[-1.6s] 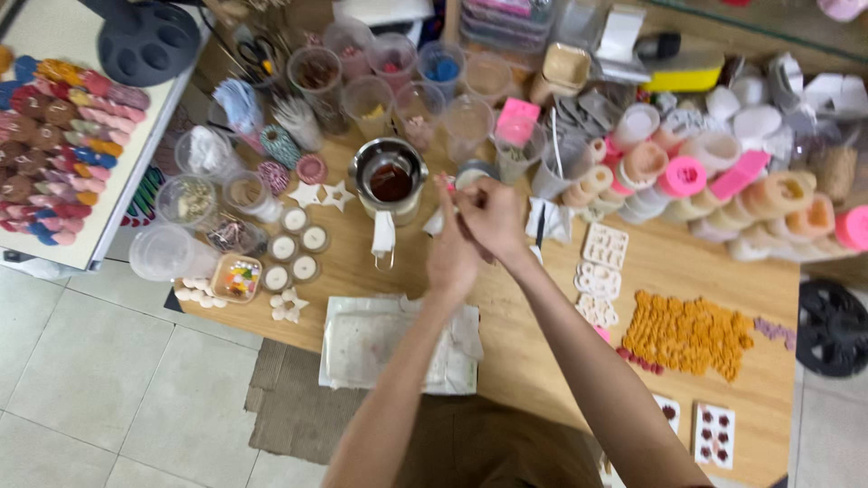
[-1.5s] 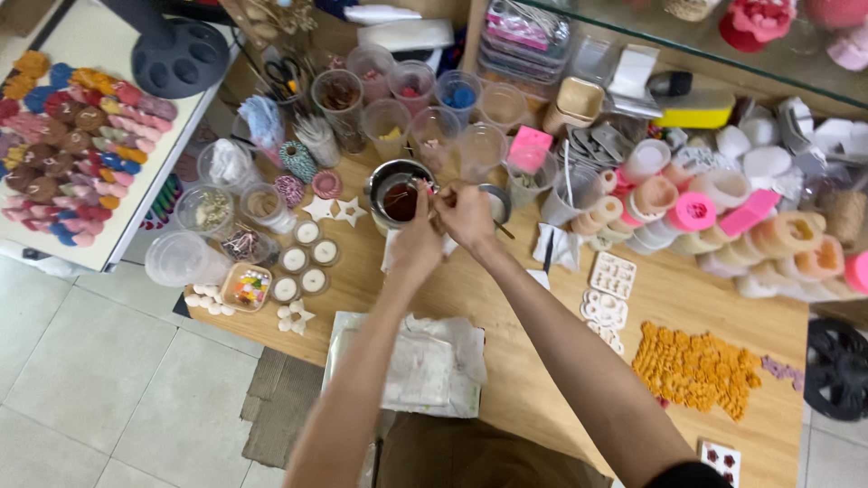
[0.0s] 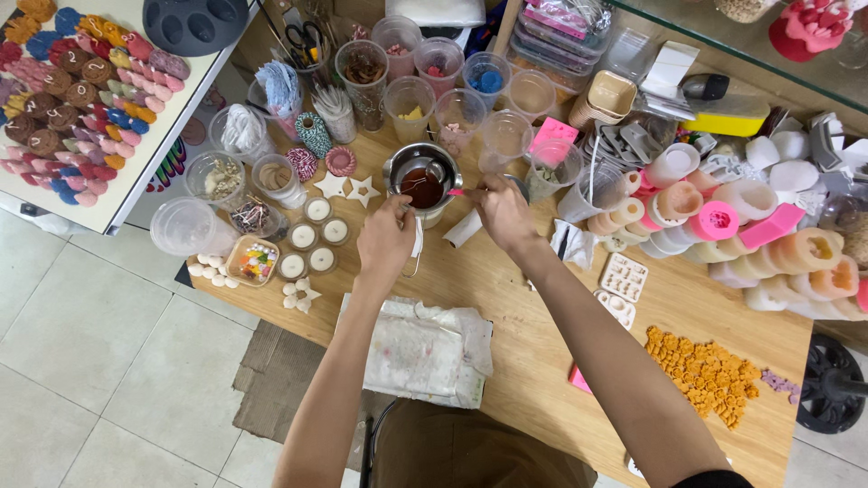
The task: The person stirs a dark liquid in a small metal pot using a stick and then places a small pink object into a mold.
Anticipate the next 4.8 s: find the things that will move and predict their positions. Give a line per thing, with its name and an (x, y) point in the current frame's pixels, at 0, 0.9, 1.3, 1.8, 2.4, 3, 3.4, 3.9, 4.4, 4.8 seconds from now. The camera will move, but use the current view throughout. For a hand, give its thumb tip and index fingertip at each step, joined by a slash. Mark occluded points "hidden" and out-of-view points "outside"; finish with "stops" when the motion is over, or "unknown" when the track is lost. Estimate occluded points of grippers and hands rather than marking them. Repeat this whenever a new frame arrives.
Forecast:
small pink scraper tool: (458, 192) (458, 189) (447, 211) (451, 210) (525, 244) (570, 370) (551, 364) (547, 336) stops
left hand: (412, 212)/(409, 200) (408, 254)/(408, 243) (451, 304)/(452, 289) (434, 315)/(436, 300) (518, 386)/(508, 353) (524, 386)/(498, 341) (523, 393)/(496, 345) stops
right hand: (476, 204)/(465, 195) (472, 194)/(471, 185) (455, 216)/(445, 208) (473, 220)/(461, 210) (536, 259)/(531, 255) (572, 378)/(583, 382) (550, 371)/(556, 377) (548, 342)/(550, 348) (553, 338)/(556, 343) (553, 336)/(557, 342)

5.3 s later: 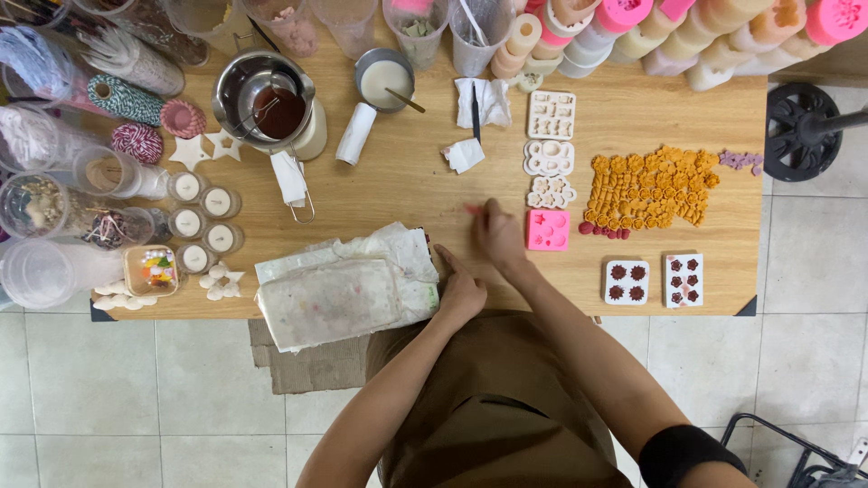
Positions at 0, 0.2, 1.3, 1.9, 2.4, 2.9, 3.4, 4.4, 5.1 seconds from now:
small pink scraper tool: (475, 210) (485, 204) (480, 187) (473, 184) (456, 182) (433, 204) (444, 196) (448, 188) (457, 190)
right hand: (481, 209)/(489, 213) (489, 209)/(499, 213) (484, 192)/(489, 194) (478, 189)/(482, 188) (470, 192)/(465, 186) (446, 201)/(435, 202) (455, 196)/(449, 191) (464, 190)/(458, 185) (471, 194)/(465, 187)

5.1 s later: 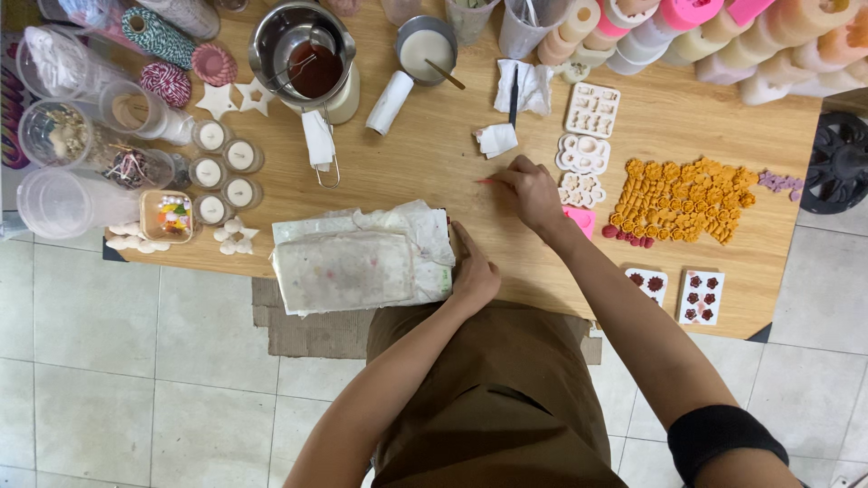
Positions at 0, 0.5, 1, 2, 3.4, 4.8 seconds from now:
small pink scraper tool: (487, 180) (482, 194) (485, 193) (471, 209) (350, 53) (300, 65)
small metal pot with wrapped handle: (301, 54) (301, 54) (301, 54) (301, 54) (301, 54) (271, 47)
left hand: (490, 265)/(451, 223) (488, 252)/(455, 209) (488, 252)/(455, 211) (503, 246)/(455, 206) (373, 111)/(318, 48) (283, 125)/(253, 129)
right hand: (501, 187)/(496, 179) (496, 201)/(490, 193) (498, 200)/(492, 191) (479, 218)/(480, 213) (370, 61)/(364, 61) (330, 75)/(310, 66)

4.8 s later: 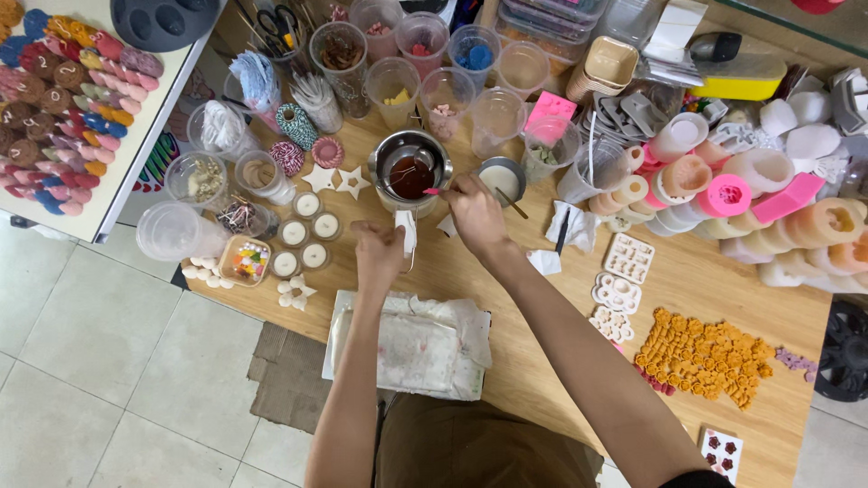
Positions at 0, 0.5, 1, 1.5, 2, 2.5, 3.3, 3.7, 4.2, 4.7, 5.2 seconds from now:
small pink scraper tool: (434, 191) (445, 195) (437, 192) (443, 185) (436, 192) (441, 193) (436, 204) (430, 207) (531, 276) (532, 303) (537, 345)
small metal pot with wrapped handle: (410, 169) (409, 174) (411, 173) (405, 175) (404, 175) (402, 179) (402, 179) (400, 181) (412, 181) (441, 186) (441, 186)
left hand: (401, 227)/(375, 223) (399, 237)/(379, 230) (402, 237)/(379, 229) (399, 239)/(380, 231) (400, 239)/(382, 235) (399, 242)/(382, 238) (399, 243)/(383, 232) (398, 242)/(383, 232) (416, 241)/(403, 240) (446, 315)/(434, 295) (521, 388)/(517, 370)
right hand: (454, 204)/(441, 193) (466, 209)/(453, 199) (458, 197)/(447, 191) (454, 193)/(449, 186) (440, 188)/(454, 191) (450, 189)/(462, 192) (443, 221)/(424, 204) (449, 224)/(430, 205) (543, 286)/(541, 278) (545, 310)/(542, 303) (556, 348)/(544, 344)

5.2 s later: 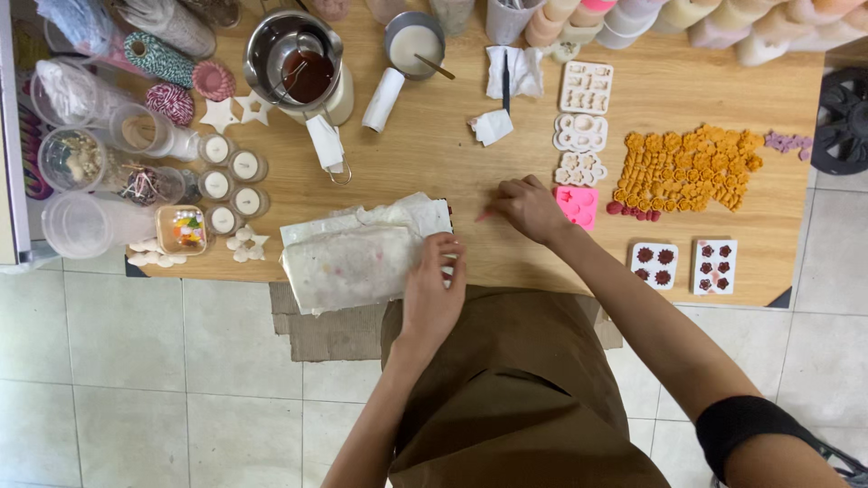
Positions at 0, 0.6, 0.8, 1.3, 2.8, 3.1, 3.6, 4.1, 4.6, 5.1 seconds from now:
small pink scraper tool: (484, 216) (534, 196) (509, 156) (305, 69) (301, 80) (299, 89) (295, 105) (304, 91) (295, 95) (288, 76)
small metal pot with wrapped handle: (294, 61) (294, 61) (294, 61) (274, 83) (253, 105) (251, 108) (248, 104) (257, 100) (258, 95) (251, 92)
left hand: (460, 257)/(452, 241) (411, 220)/(404, 208) (313, 187)/(269, 174) (315, 161)/(299, 159) (309, 175)/(278, 159) (307, 176)/(278, 161) (308, 174)/(280, 160) (310, 171)/(281, 157) stops
right hand: (503, 212)/(490, 212) (549, 207)/(541, 203) (522, 172)/(515, 166) (325, 71)/(315, 63) (303, 65)/(305, 61) (305, 77)/(303, 67) (314, 100)/(297, 103) (327, 94)/(301, 94) (305, 87)/(306, 80) (302, 76)/(302, 67)

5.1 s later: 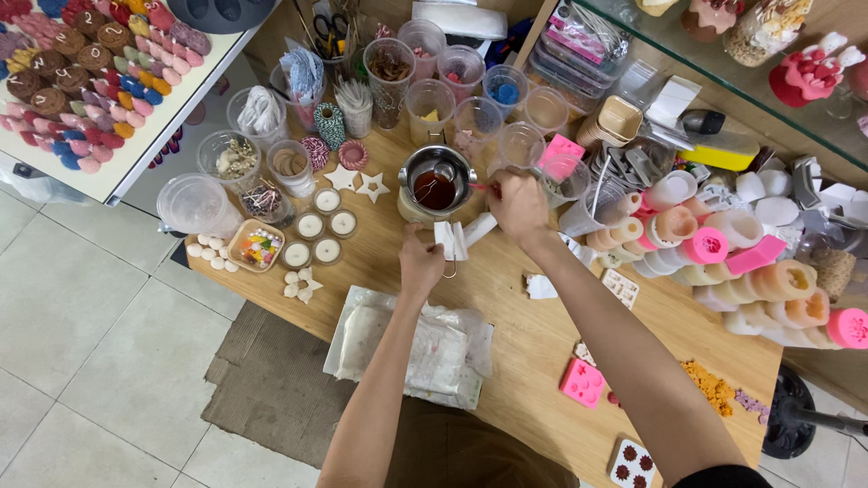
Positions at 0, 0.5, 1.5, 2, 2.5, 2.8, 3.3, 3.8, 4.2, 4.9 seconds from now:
small pink scraper tool: (479, 187) (469, 194) (491, 189) (460, 203) (494, 209) (528, 222) (560, 293) (548, 302) (534, 305) hidden
small metal pot with wrapped handle: (437, 180) (437, 180) (436, 183) (437, 181) (437, 184) (440, 184) (454, 178) stops
left hand: (439, 246)/(420, 226) (440, 246)/(423, 226) (440, 247)/(422, 227) (440, 246)/(424, 227) (440, 248)/(423, 227) (441, 246)/(425, 226) (446, 250)/(418, 225) (483, 330)/(464, 295) (518, 366)/(509, 330) (581, 433)/(579, 400)
right hand: (490, 192)/(491, 187) (487, 203)/(479, 194) (504, 197)/(498, 188) (475, 207)/(472, 201) (502, 225)/(495, 216) (542, 235)/(539, 229) (563, 304)/(558, 302) (550, 308)/(550, 308) (532, 320)/(527, 323) (627, 411)/(617, 407)

